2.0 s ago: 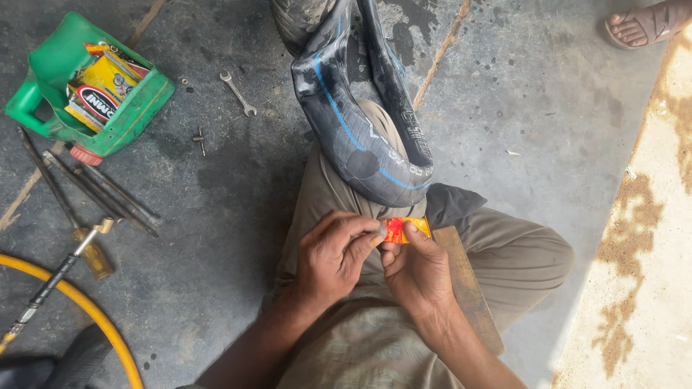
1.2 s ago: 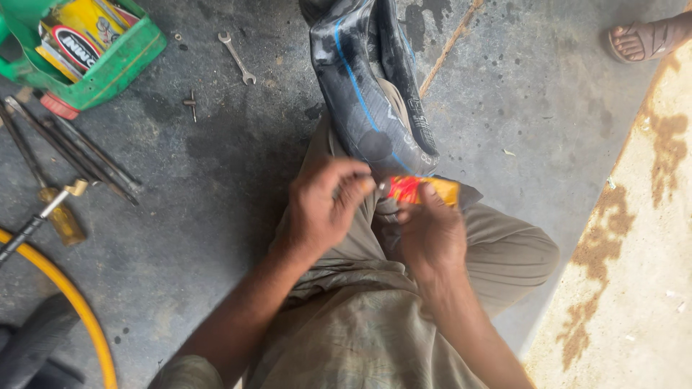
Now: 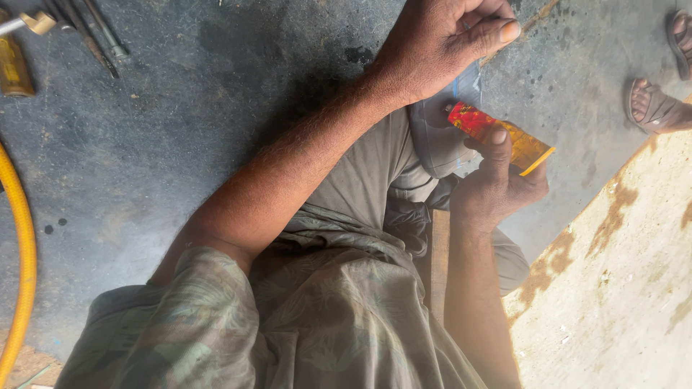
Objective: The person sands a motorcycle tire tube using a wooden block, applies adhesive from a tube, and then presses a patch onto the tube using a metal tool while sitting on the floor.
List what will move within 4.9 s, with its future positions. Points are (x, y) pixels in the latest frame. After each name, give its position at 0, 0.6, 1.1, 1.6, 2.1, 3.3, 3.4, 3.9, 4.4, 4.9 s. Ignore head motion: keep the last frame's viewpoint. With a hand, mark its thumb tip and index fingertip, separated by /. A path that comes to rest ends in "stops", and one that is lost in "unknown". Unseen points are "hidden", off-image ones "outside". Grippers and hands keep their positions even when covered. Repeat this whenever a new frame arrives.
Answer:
black inner tube with blue stripe: (446, 124) (454, 104) (457, 28) (457, 28) (457, 28) (457, 28) (457, 28) (453, 49) (464, 60) (463, 62)
red and yellow adhesive tube: (500, 137) (469, 150) (505, 121) (485, 148) (420, 153) hidden hidden hidden hidden hidden
left hand: (516, 33)/(505, 34) (508, 34)/(503, 26) (441, 86)/(456, 71) (438, 127)/(457, 118) (393, 144)/(376, 101) outside outside (457, 70)/outside (455, 98)/(505, 15) (454, 95)/(506, 12)
right hand: (503, 127)/(498, 125) (471, 142)/(485, 136) (536, 119)/(519, 109) (495, 146)/(482, 133) (428, 151)/(415, 135) (416, 181)/(448, 156) (399, 185)/(445, 145) (389, 172)/(435, 122) (397, 170)/(434, 125) (405, 168)/(430, 127)

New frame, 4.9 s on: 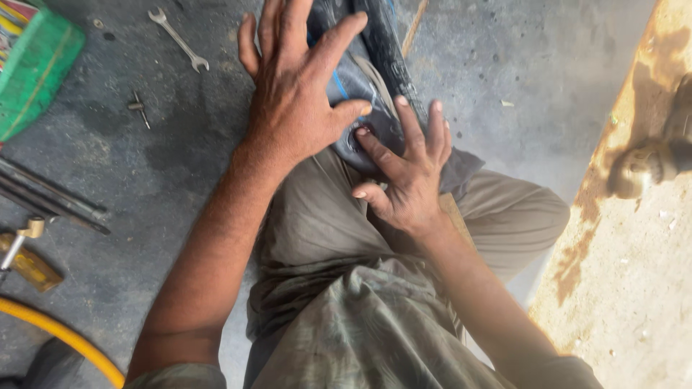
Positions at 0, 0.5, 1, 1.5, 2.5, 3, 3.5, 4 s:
black inner tube with blue stripe: (348, 84) (349, 89) (350, 86) (348, 85) (345, 76) (348, 70) (342, 76) (346, 62)
left hand: (367, 107)/(358, 24) (368, 108)/(364, 33) (369, 105)/(365, 33) (366, 98)/(360, 34) (362, 94)/(355, 29) stops
right hand: (351, 196)/(364, 142) (349, 186)/(365, 140) (355, 198)/(369, 144) (351, 192)/(360, 141) (348, 195)/(358, 141) (358, 193)/(369, 139) (342, 189)/(352, 132) (346, 194)/(355, 135)

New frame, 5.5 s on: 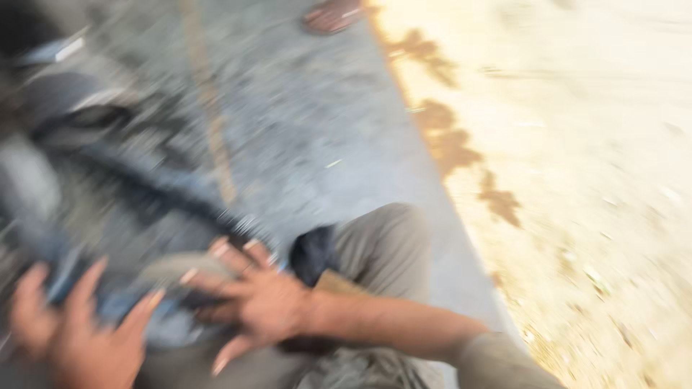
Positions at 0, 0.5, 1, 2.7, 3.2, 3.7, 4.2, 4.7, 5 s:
black inner tube with blue stripe: (162, 313) (140, 259) (143, 268) (153, 285) stops
left hand: (155, 295)/(101, 269) (165, 258)/(105, 235) (172, 265)/(110, 238) unknown
right hand: (229, 365)/(206, 314) (212, 339)/(194, 270) (226, 363)/(205, 304) (382, 201)/(396, 181) (383, 202)/(392, 181) outside/(135, 374) outside outside outside

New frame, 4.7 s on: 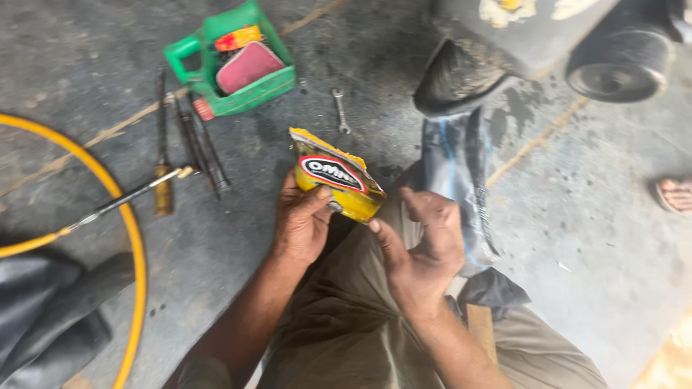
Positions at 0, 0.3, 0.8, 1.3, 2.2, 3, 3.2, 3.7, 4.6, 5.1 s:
yellow OMNI patch packet: (335, 176) (350, 171) (343, 174) (351, 194) (330, 230) (332, 196) (326, 185) (342, 187) (242, 40) (263, 57)
small round tire patch: hidden hidden hidden hidden hidden hidden hidden hidden (411, 177) (437, 254)
left hand: (325, 191)/(318, 162) (336, 184)/(328, 164) (332, 188)/(323, 169) (338, 210)/(331, 189) (257, 185)/(323, 105) (307, 149)/(346, 124) (305, 147)/(341, 135) (282, 175)/(328, 151) (229, 43)/(220, 37) (230, 68)/(221, 68)
right hand: (368, 222)/(405, 192) (370, 198)/(395, 177) (372, 188)/(390, 183) (387, 210)/(403, 200) (371, 255)/(386, 243) (368, 218)/(364, 205) (364, 212)/(362, 191) (375, 197)/(380, 191) (414, 184)/(410, 182) (447, 251)/(441, 260)

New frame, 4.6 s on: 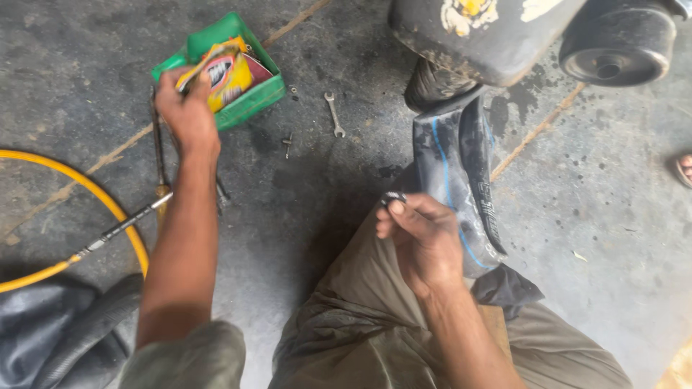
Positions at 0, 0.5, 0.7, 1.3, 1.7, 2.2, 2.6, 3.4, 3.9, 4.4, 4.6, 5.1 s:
yellow OMNI patch packet: (220, 73) (252, 95) stops
small round tire patch: (394, 199) (428, 278) (436, 282) (455, 292) (464, 292) (473, 295) (478, 294) (485, 300) (517, 300) (475, 286) (558, 321) (589, 348)
blue patch backing piece: hidden hidden hidden hidden hidden hidden hidden hidden (508, 339) outside outside outside
blue patch backing piece: hidden hidden hidden hidden hidden hidden hidden hidden (499, 294) (449, 270) (516, 299) (571, 339)
left hand: (206, 79)/(197, 75) (214, 100)/(205, 101) (270, 152)/(265, 161) (446, 286)/(442, 300) (462, 285)/(456, 291) (465, 290)/(463, 292) (473, 297)/(472, 292) (485, 299)/(494, 290) (513, 301)/(517, 293) (473, 284)/(465, 279) (553, 316)/(545, 311) (585, 339)/(593, 319)
right hand: (398, 207)/(394, 205) (438, 274)/(433, 283) (451, 318)/(443, 324) (460, 302)/(465, 284) (465, 307)/(477, 287) (482, 300)/(486, 293) (485, 305)/(490, 293) (494, 299)/(509, 273) (575, 347)/(603, 334) outside outside (592, 360)/(610, 337)

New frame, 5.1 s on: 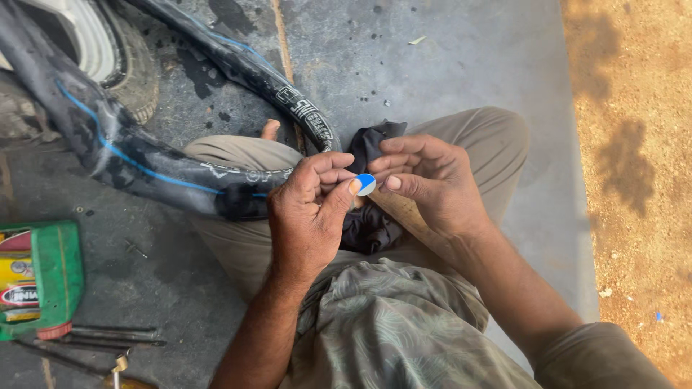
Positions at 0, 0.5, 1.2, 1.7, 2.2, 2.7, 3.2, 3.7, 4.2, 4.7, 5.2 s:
black inner tube with blue stripe: (162, 182) (162, 182) (162, 182) (161, 193) (112, 213) (88, 259) (110, 262) (127, 255) (106, 279) (95, 275) (108, 281)
small round tire patch: (364, 184) (357, 194) (332, 212) (349, 198) (361, 219) (394, 259) (360, 258) (329, 238) (285, 252) (290, 247) (285, 245)
blue patch backing piece: (364, 180) (358, 188) (251, 259) (192, 299) stops
left hand: (355, 180)/(348, 157) (349, 185)/(338, 162) (201, 318)/(185, 310) (259, 215)/(242, 210) (246, 215)/(230, 190) (270, 255)/(237, 213) (278, 262)/(268, 231) (282, 251)/(280, 241) (291, 250)/(290, 235) (286, 253)/(286, 237) (293, 249)/(292, 237)
right hand: (386, 182)/(385, 148) (372, 190)/(371, 155) (340, 204)/(339, 174) (360, 194)/(361, 162) (380, 217)/(371, 179) (410, 256)/(419, 210) (376, 253)/(383, 207) (347, 239)/(365, 182) (305, 252)/(325, 193) (310, 244)/(337, 185) (307, 244)/(334, 189)

